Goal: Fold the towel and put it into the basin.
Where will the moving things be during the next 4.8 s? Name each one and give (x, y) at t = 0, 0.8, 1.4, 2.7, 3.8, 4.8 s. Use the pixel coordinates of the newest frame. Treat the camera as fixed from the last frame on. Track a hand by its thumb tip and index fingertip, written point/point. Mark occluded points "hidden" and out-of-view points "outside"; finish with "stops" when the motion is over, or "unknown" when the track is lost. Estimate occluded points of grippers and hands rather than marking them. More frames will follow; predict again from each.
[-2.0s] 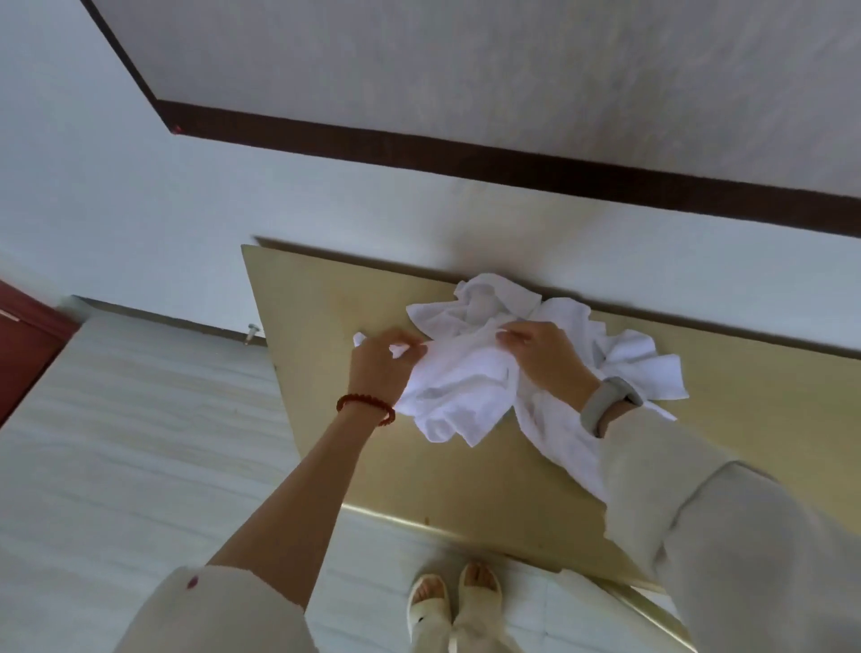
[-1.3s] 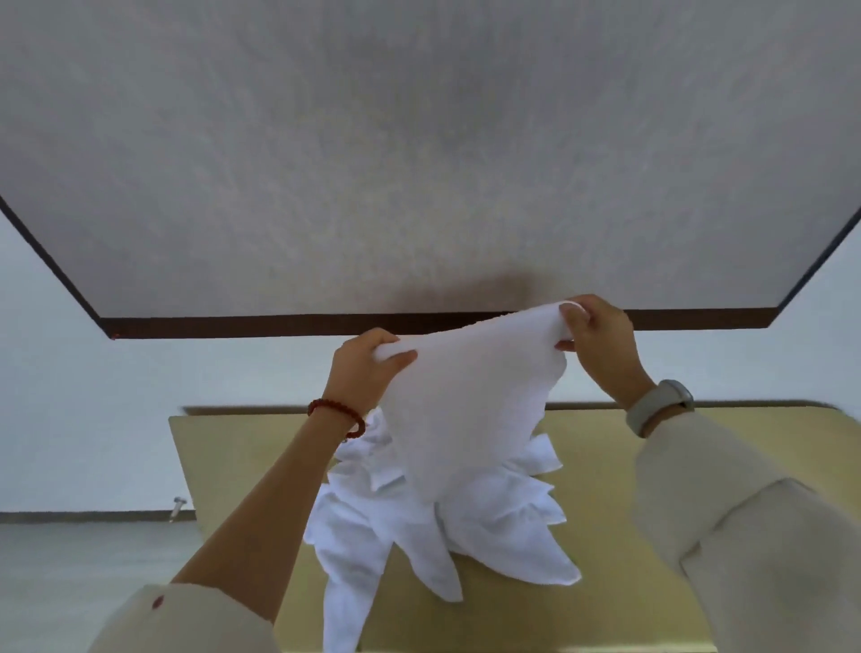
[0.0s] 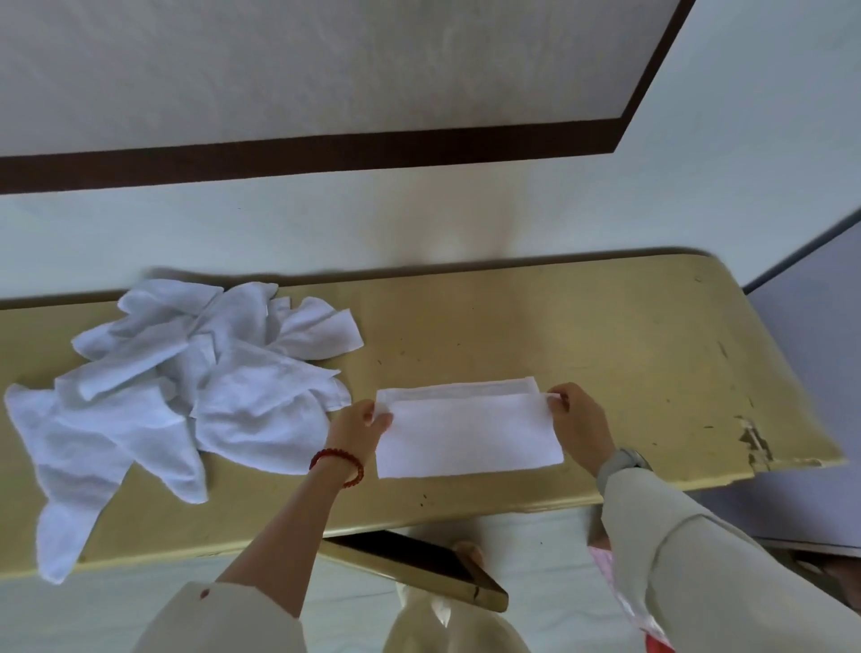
plain white towel: (467, 431) (463, 420) (462, 420) (471, 409) (465, 351) (463, 363)
left hand: (385, 413)/(374, 428) (383, 391)/(374, 392) (389, 396)/(371, 372) (430, 420)/(411, 396) (429, 332)/(436, 337) (432, 395)/(434, 404)
right hand: (557, 396)/(549, 397) (535, 376)/(535, 379) (539, 370)/(538, 361) (534, 383)/(535, 381) (506, 324)/(499, 327) (502, 397)/(503, 399)

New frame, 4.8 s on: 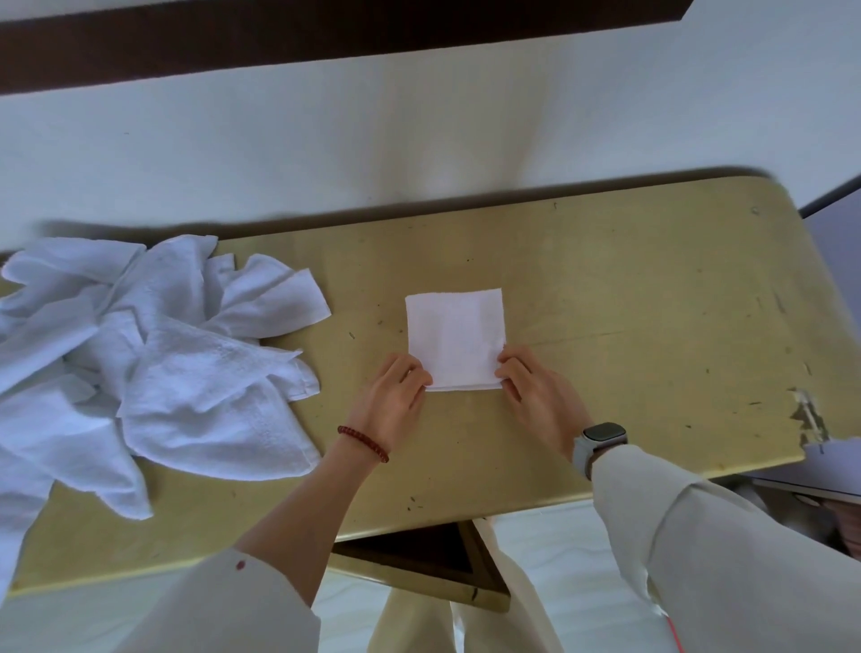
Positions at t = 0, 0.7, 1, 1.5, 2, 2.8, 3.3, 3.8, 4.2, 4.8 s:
plain white towel: (456, 339) (457, 340) (452, 342) (447, 342) (447, 342) (449, 339) (449, 339) (455, 341) (457, 341) (385, 344)
left hand: (418, 379)/(421, 388) (426, 376)/(428, 378) (429, 366)/(432, 353) (436, 358)/(423, 294) (432, 325)/(414, 282) (412, 301)/(412, 301) (405, 305)/(406, 295) (435, 322)/(433, 299) (427, 324)/(396, 285) (333, 332)/(346, 345)
right hand: (505, 378)/(506, 378) (508, 385)/(504, 387) (484, 324)/(473, 302) (461, 334)/(459, 304) (466, 333)/(474, 307) (467, 326)/(480, 311) (465, 326)/(481, 317) (467, 342)/(476, 319) (490, 324)/(509, 313) (421, 305)/(431, 316)

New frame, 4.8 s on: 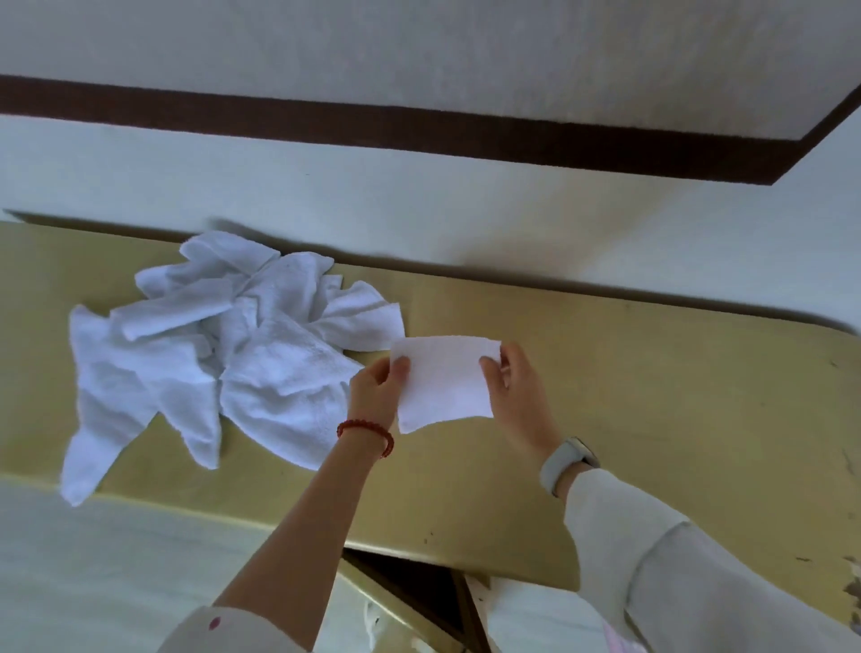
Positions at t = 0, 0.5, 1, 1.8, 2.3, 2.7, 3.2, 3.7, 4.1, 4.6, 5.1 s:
plain white towel: (445, 381) outside hidden hidden hidden hidden hidden hidden hidden hidden hidden
left hand: (405, 359)/(413, 373) outside unknown
right hand: (485, 356)/(490, 369) outside unknown

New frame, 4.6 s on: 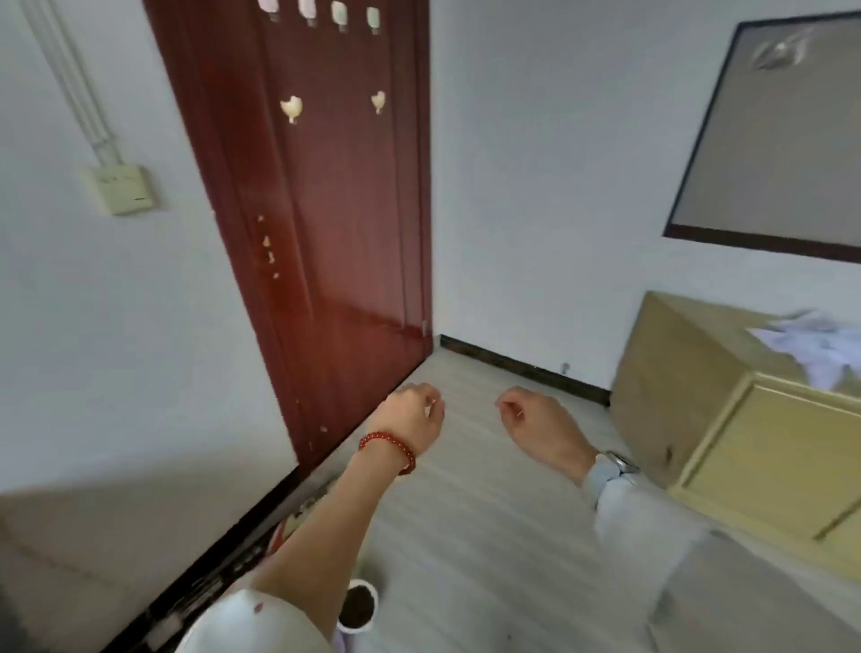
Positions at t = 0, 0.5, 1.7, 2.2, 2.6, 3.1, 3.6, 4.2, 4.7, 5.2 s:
left hand: (438, 399)/(439, 401) (836, 354)/(834, 361) outside outside outside outside outside outside outside outside
right hand: (502, 404)/(494, 408) outside outside outside outside outside outside outside outside outside

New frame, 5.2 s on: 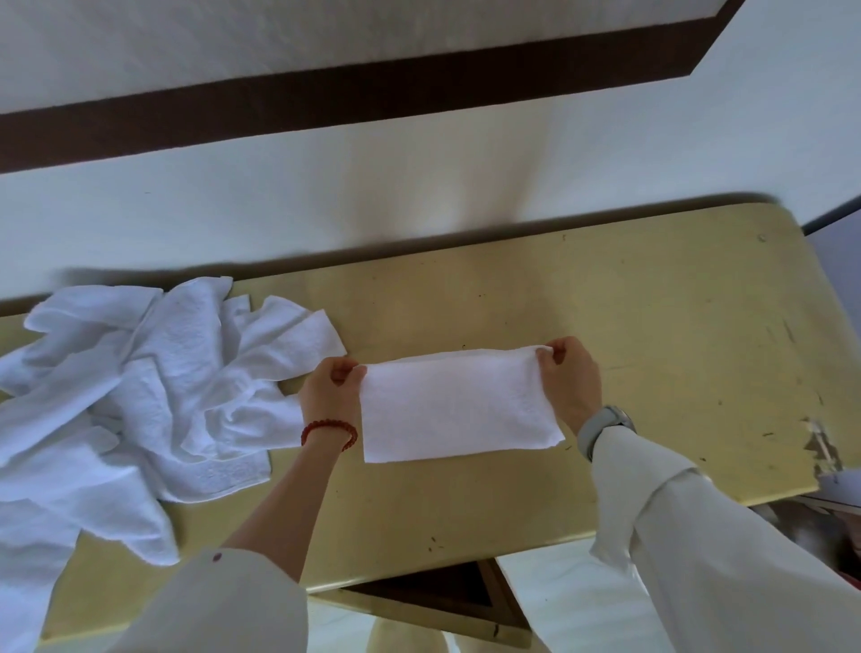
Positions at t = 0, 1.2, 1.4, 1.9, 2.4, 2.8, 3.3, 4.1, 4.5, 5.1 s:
white towel with small embroidered motif: (457, 404) (458, 398) (460, 403) (459, 400) (463, 399) (464, 402) (473, 394) (470, 343) (470, 362) (468, 368)
left hand: (358, 365)/(355, 365) (372, 448)/(367, 448) (372, 456)/(368, 455) (430, 413)/(426, 383) (440, 414)/(423, 366) (456, 435)/(447, 396) (447, 410)/(444, 374) (438, 274)/(439, 275) (430, 379)/(433, 380) (429, 404)/(430, 406)
right hand: (546, 346)/(547, 347) (557, 423)/(556, 434) (560, 424)/(567, 425) (472, 405)/(466, 376) (536, 398)/(541, 363) (545, 399)/(553, 419) (552, 366)/(550, 369) (516, 275)/(511, 271) (517, 391)/(508, 376) (518, 427)/(507, 410)

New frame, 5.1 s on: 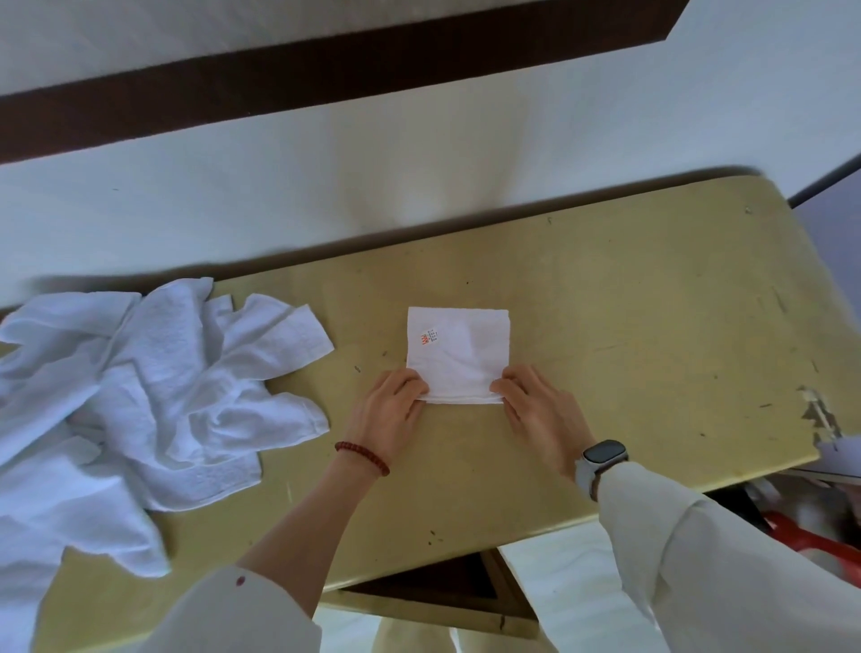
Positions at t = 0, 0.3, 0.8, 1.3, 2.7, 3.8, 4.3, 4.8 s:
white towel with small embroidered motif: (459, 355) (459, 356) (456, 357) (461, 357) (254, 380) hidden hidden hidden
left hand: (420, 394)/(422, 397) (424, 397)/(421, 400) (436, 341)/(434, 316) (433, 370)/(411, 307) (170, 399)/(159, 388) unknown
right hand: (513, 413)/(501, 396) (508, 400)/(497, 393) (469, 351)/(471, 329) (507, 352)/(515, 306) (299, 324)/(305, 313) unknown

